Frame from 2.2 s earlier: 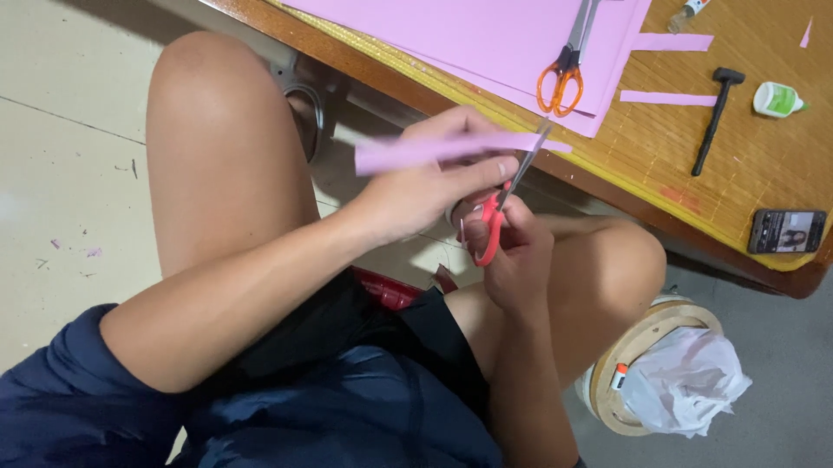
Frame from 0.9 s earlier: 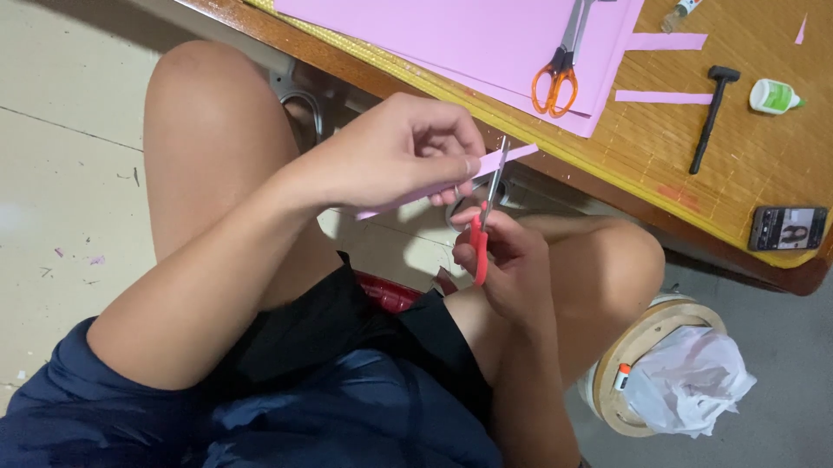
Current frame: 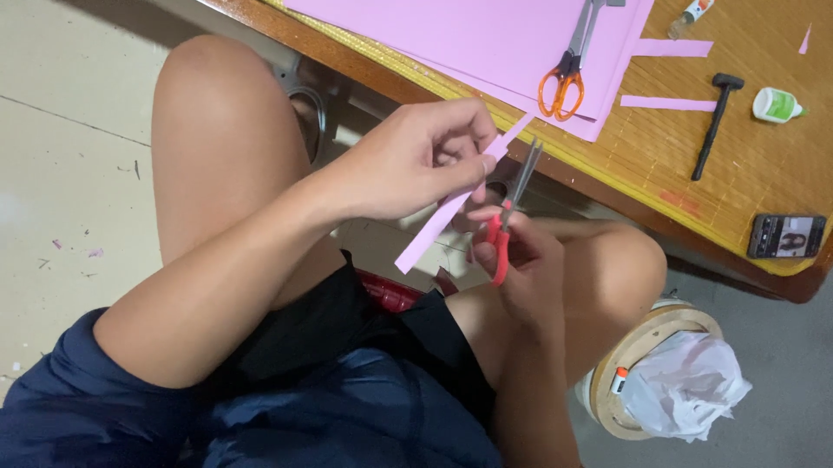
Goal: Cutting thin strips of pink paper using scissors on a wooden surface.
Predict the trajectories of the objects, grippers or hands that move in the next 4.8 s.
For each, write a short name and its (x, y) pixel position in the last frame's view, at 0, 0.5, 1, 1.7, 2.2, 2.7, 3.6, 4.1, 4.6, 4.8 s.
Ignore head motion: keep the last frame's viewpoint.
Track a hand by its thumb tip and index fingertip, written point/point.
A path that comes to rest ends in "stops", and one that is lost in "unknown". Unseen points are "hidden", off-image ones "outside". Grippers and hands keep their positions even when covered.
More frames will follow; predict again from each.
red-handled scissors: (506, 217) (504, 244) (506, 257) (507, 264) (507, 265) (504, 271) (596, 194) stops
long notched pink paper strip: (462, 195) (439, 175) (420, 187) (415, 192) (411, 194) (402, 200) (511, 173) (512, 184) (521, 181) (522, 183)
left hand: (493, 164)/(486, 166) (485, 159)/(476, 162) (470, 182)/(461, 189) (463, 195)/(455, 193) (459, 198)/(448, 196) (436, 209)/(435, 210) (500, 181)/(495, 188) (503, 186)/(490, 198) (505, 185)/(498, 193) (510, 191)/(504, 197)
right hand: (476, 245)/(471, 220) (480, 281)/(472, 250) (498, 302)/(471, 269) (496, 303)/(480, 279) (492, 298)/(481, 284) (498, 313)/(484, 290) (531, 191)/(553, 180) (529, 189)/(557, 182) stops

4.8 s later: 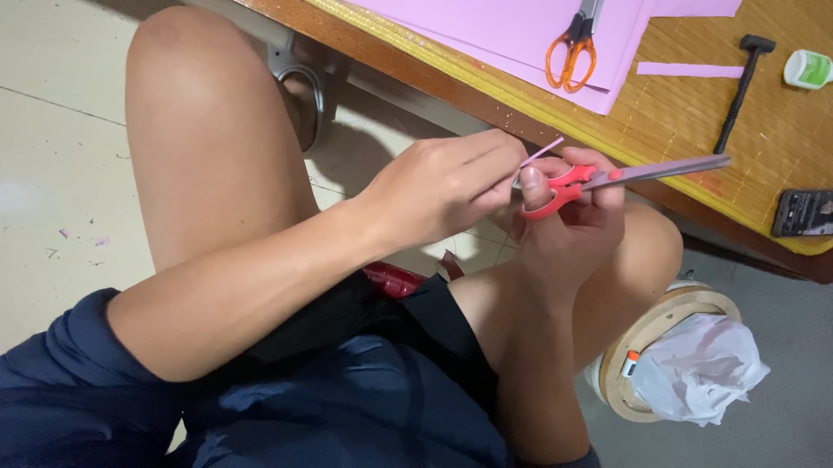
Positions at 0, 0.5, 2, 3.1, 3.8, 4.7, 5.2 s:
red-handled scissors: (608, 178) (608, 176) (628, 187) (605, 182) (603, 185) stops
long notched pink paper strip: (525, 161) (527, 163) (527, 191) (522, 172) (519, 164) (516, 168) (524, 166)
left hand: (510, 170)/(504, 177) (514, 178)/(506, 179) (520, 192)/(500, 203) (507, 173)/(502, 179) (506, 170)/(501, 181) (517, 169)/(511, 165) (518, 173)/(505, 177)
right hand: (532, 171)/(568, 157) (534, 171)/(572, 157) (555, 181)/(572, 174) (540, 170)/(559, 175) (536, 167)/(557, 175) (530, 164)/(550, 169) (535, 164)/(552, 166)

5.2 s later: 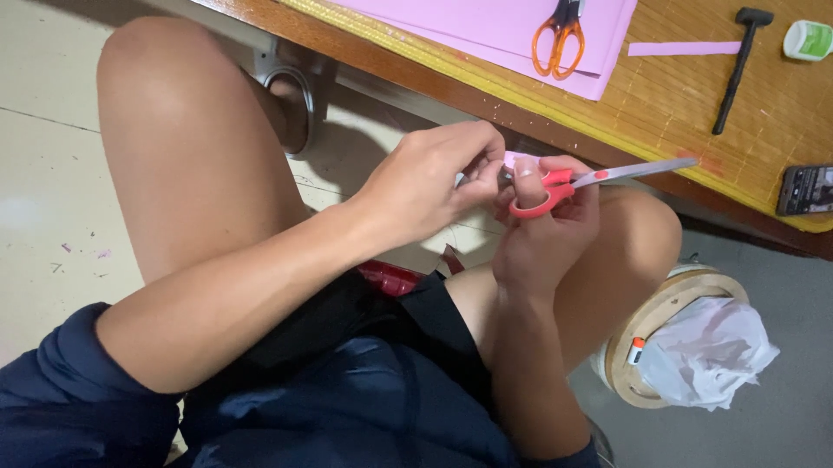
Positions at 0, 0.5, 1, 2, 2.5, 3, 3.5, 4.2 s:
red-handled scissors: (590, 179) (609, 179) (623, 184) (548, 180) (462, 222) stops
long notched pink paper strip: (512, 160) (486, 150) (485, 117) (482, 70) (458, 57) (469, 70) stops
left hand: (504, 169)/(491, 173) (453, 158)/(451, 168) (516, 199)/(541, 165) (493, 114)/(493, 107) (474, 99)/(447, 108) (480, 116)/(464, 119) (479, 115)/(460, 118) (470, 97)/(453, 108)
right hand: (523, 158)/(542, 158) (544, 163)/(560, 157) (561, 171)/(577, 166) (498, 190)/(500, 177) (433, 268)/(426, 231) (431, 267)/(433, 240) (430, 260)/(438, 240) (429, 250)/(441, 238)

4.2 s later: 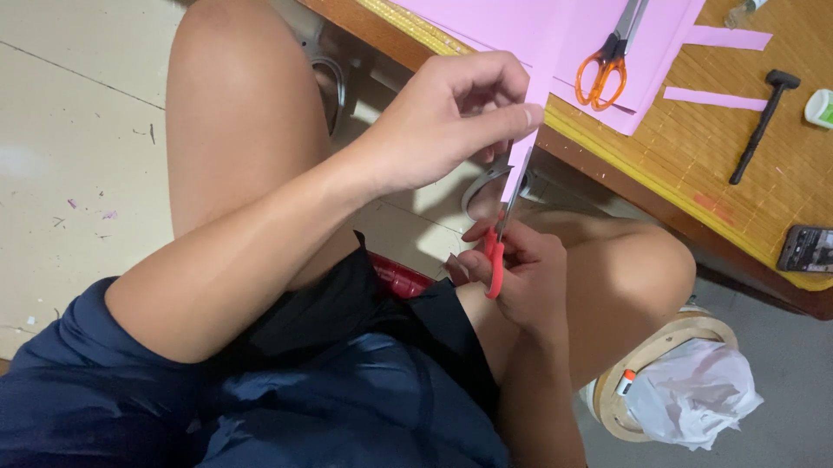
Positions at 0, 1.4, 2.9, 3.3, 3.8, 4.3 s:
red-handled scissors: (500, 230) (498, 224) (586, 228) (552, 217) (531, 222) (509, 247)
long notched pink paper strip: (539, 88) (537, 84) (536, 83) (541, 86) (561, 93) (600, 115)
left hand: (538, 116)/(519, 124) (539, 108)/(520, 114) (539, 106)/(514, 118) (541, 128)/(519, 126) (540, 132)/(549, 125) (531, 137)/(549, 139)
right hand: (460, 256)/(471, 246) (457, 250)/(469, 240) (553, 263)/(525, 230) (513, 240)/(500, 220) (497, 256)/(489, 232) (485, 283)/(476, 259)

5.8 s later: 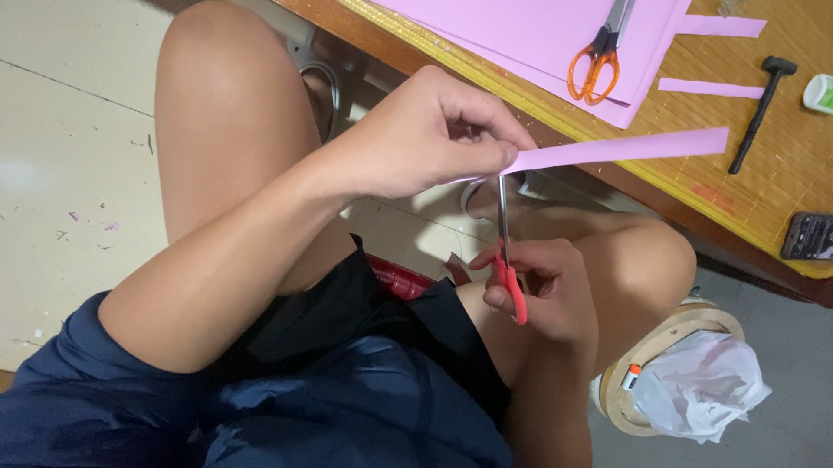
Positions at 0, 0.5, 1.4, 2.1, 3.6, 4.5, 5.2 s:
red-handled scissors: (505, 257) (507, 259) (504, 257) (505, 256) (606, 190) (612, 160) (592, 158)
long notched pink paper strip: (592, 152) (591, 170) (589, 174) (590, 176) (526, 74) (540, 103) (530, 76)
left hand: (516, 158)/(536, 164) (510, 166)/(531, 167) (515, 166)/(533, 166) (513, 160)/(530, 167) (532, 128)/(517, 134) (538, 164)/(523, 166) (514, 143)/(509, 144)
right hand: (484, 295)/(484, 283) (490, 306)/(477, 279) (488, 296)/(506, 297) (488, 297)/(481, 280) (537, 205)/(551, 180) (534, 170)/(561, 151) (551, 154)/(575, 147)

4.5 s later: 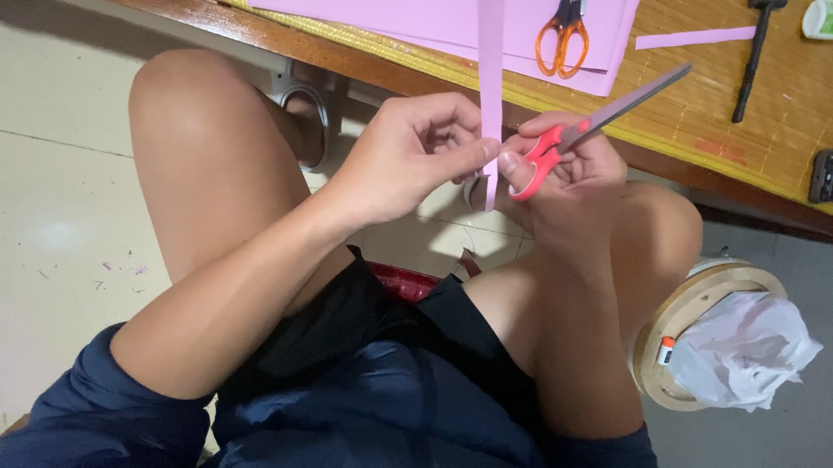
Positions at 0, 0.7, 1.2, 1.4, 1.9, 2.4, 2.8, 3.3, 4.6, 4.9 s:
red-handled scissors: (577, 133) (559, 134) (645, 62) (635, 57) (543, 107) (485, 158) (489, 152) (490, 156) (512, 137) (522, 134)
long notched pink paper strip: (491, 88) (477, 64) (453, 43) (461, 45) (463, 40) (464, 36) (481, 48) (496, 63) (514, 82) (509, 86)
left hand: (496, 149)/(483, 154) (474, 132)/(470, 134) (465, 100)/(470, 106) (469, 98)/(469, 113) (468, 95)/(462, 109) (464, 88)/(461, 102) (472, 102)/(462, 123) (480, 114)/(473, 142) (485, 149)/(480, 174) (481, 147)/(478, 165)
right hand: (501, 155)/(525, 132) (518, 136)/(541, 125) (603, 69)/(621, 60) (589, 78)/(612, 54) (512, 157)/(496, 115) (458, 195)/(452, 172) (467, 198)/(449, 165) (461, 182)/(458, 185) (475, 174)/(477, 167) (483, 167)/(489, 150)

